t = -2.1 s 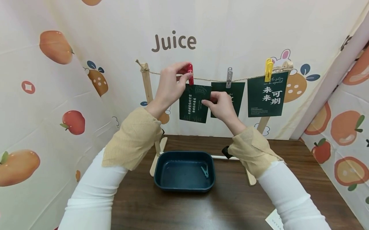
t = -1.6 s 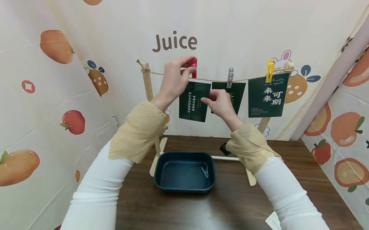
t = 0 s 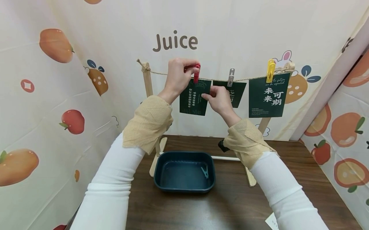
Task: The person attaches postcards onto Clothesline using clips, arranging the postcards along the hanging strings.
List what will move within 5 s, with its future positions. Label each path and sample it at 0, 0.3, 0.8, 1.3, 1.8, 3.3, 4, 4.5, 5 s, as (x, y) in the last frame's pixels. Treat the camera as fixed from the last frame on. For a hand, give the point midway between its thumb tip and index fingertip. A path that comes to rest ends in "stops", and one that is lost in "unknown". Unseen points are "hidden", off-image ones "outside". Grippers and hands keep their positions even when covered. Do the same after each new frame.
left hand: (200, 65) (200, 67) (200, 69) (200, 71) (200, 70) (190, 93) (193, 124) (195, 140) (198, 154)
right hand: (203, 93) (203, 93) (203, 93) (203, 95) (205, 99) (211, 128) (213, 149) (213, 158) (215, 167)

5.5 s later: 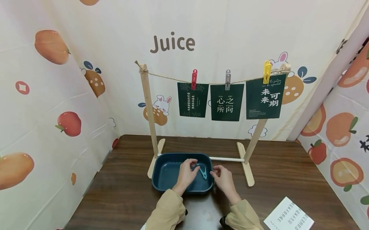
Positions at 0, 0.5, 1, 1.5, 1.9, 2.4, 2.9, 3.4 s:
left hand: (199, 165) (200, 168) (202, 172) (205, 174) (202, 173) (199, 175) stops
right hand: (213, 172) (212, 173) (212, 173) (212, 173) (212, 173) (212, 174) (215, 177) (230, 183)

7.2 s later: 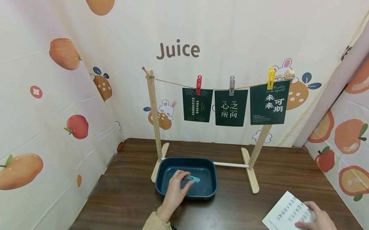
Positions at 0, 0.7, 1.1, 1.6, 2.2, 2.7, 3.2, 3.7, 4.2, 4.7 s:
light blue clip: (193, 179) (190, 175) (188, 171) (185, 164) (180, 152) (175, 142) (168, 129) (165, 115) (163, 104) (161, 93)
white postcard: hidden (284, 203) (278, 197) (257, 181) (234, 166) (219, 154) (205, 143) (194, 133) (185, 128) (176, 121)
left hand: (193, 180) (189, 177) (186, 172) (184, 166) (178, 154) (174, 143) (168, 128) (164, 113) (163, 101) (160, 89)

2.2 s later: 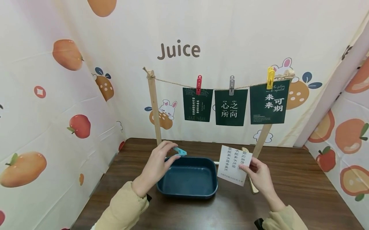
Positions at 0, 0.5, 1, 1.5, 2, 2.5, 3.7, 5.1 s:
light blue clip: (180, 151) (175, 141) (168, 128) (165, 114) (164, 103) (161, 92) (162, 74) (166, 77)
white postcard: (234, 165) (219, 154) (205, 142) (194, 132) (185, 128) (176, 120) (167, 105) (166, 102)
left hand: (179, 153) (174, 142) (168, 127) (164, 113) (163, 101) (161, 89) (160, 69) (165, 70)
right hand: (242, 164) (225, 151) (211, 138) (199, 128) (190, 123) (182, 117) (171, 102) (170, 97)

